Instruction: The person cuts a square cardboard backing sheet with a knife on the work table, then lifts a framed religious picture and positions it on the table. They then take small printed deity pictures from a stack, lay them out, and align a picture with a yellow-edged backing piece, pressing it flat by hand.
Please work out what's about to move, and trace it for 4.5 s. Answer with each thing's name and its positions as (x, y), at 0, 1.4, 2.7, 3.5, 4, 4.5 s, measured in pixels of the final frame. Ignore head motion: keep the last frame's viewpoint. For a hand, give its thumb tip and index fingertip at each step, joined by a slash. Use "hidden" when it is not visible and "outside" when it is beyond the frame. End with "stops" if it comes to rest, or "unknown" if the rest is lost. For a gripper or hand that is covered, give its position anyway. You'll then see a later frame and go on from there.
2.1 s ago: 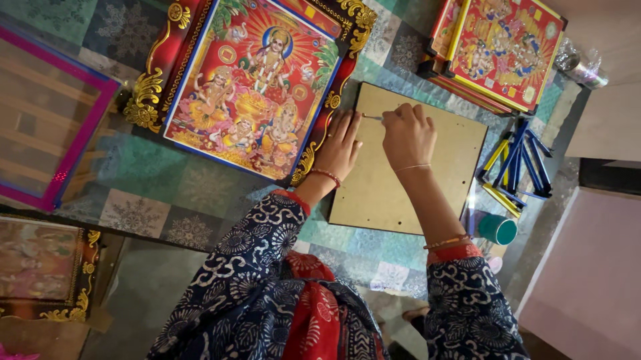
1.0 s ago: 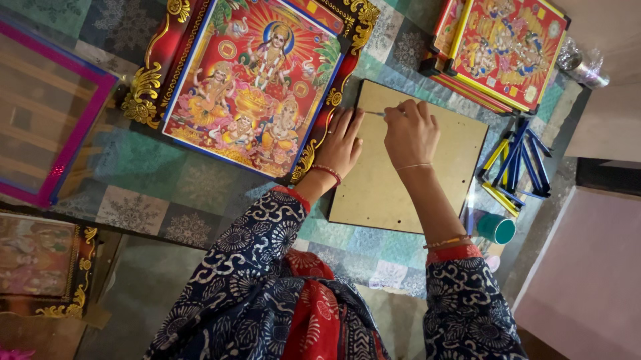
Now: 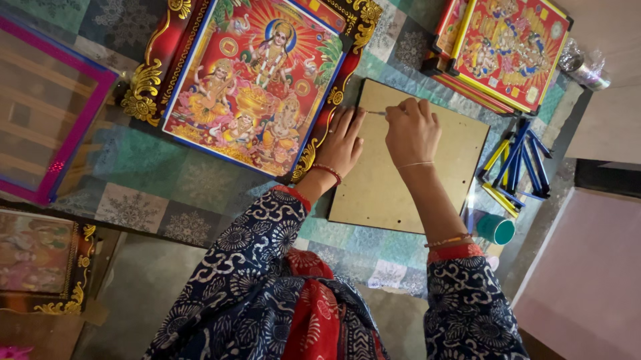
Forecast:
right hand: (392, 118)/(388, 114) (391, 119)/(387, 115) (378, 112)/(392, 117) (378, 116)/(391, 111) (380, 112)/(391, 112) (378, 119)/(390, 119)

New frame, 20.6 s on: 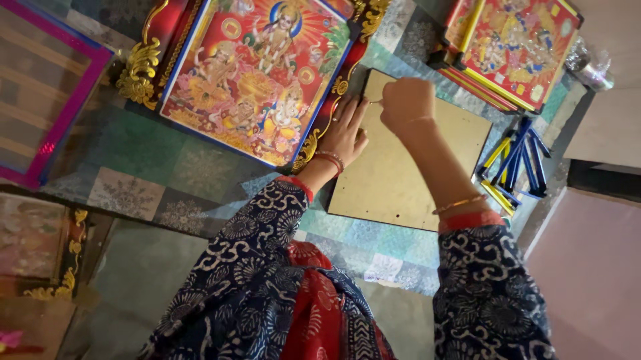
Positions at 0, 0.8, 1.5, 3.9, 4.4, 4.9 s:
ornate black, orange and gold picture frame with cardboard back: (410, 152) (379, 136) (365, 133) hidden (288, 111) (273, 104)
small thin metal hand tool: (381, 102) (428, 242) hidden (448, 252) stops
left hand: (363, 130)/(364, 96) (311, 149)/(294, 131) (273, 133)/(267, 130) (402, 239)/(439, 216) (137, 191)/(124, 162) (10, 99)/(54, 89)
right hand: (382, 104)/(394, 104) (412, 233)/(414, 233) (417, 206)/(420, 200) unknown

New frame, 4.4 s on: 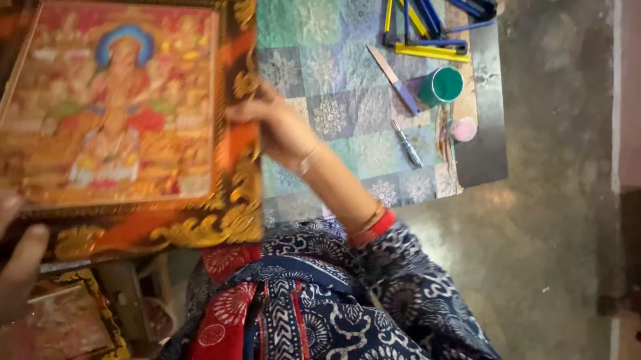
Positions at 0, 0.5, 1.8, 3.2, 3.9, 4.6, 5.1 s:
ornate black, orange and gold picture frame with cardboard back: (115, 110) (124, 115) (101, 74) (112, 66) (109, 71) (62, 68) (62, 68)
left hand: (61, 243)/(38, 226) outside/(26, 206) (55, 155)/(46, 153) (38, 157)/(30, 154) (39, 160)/(30, 159) (124, 155)/(101, 155) (249, 9)/(238, 4)
right hand: (244, 111)/(236, 75) (220, 139)/(220, 93) (191, 87)/(191, 67) (239, 142)/(234, 132) (247, 150)/(241, 145) (324, 96)/(315, 91) outside

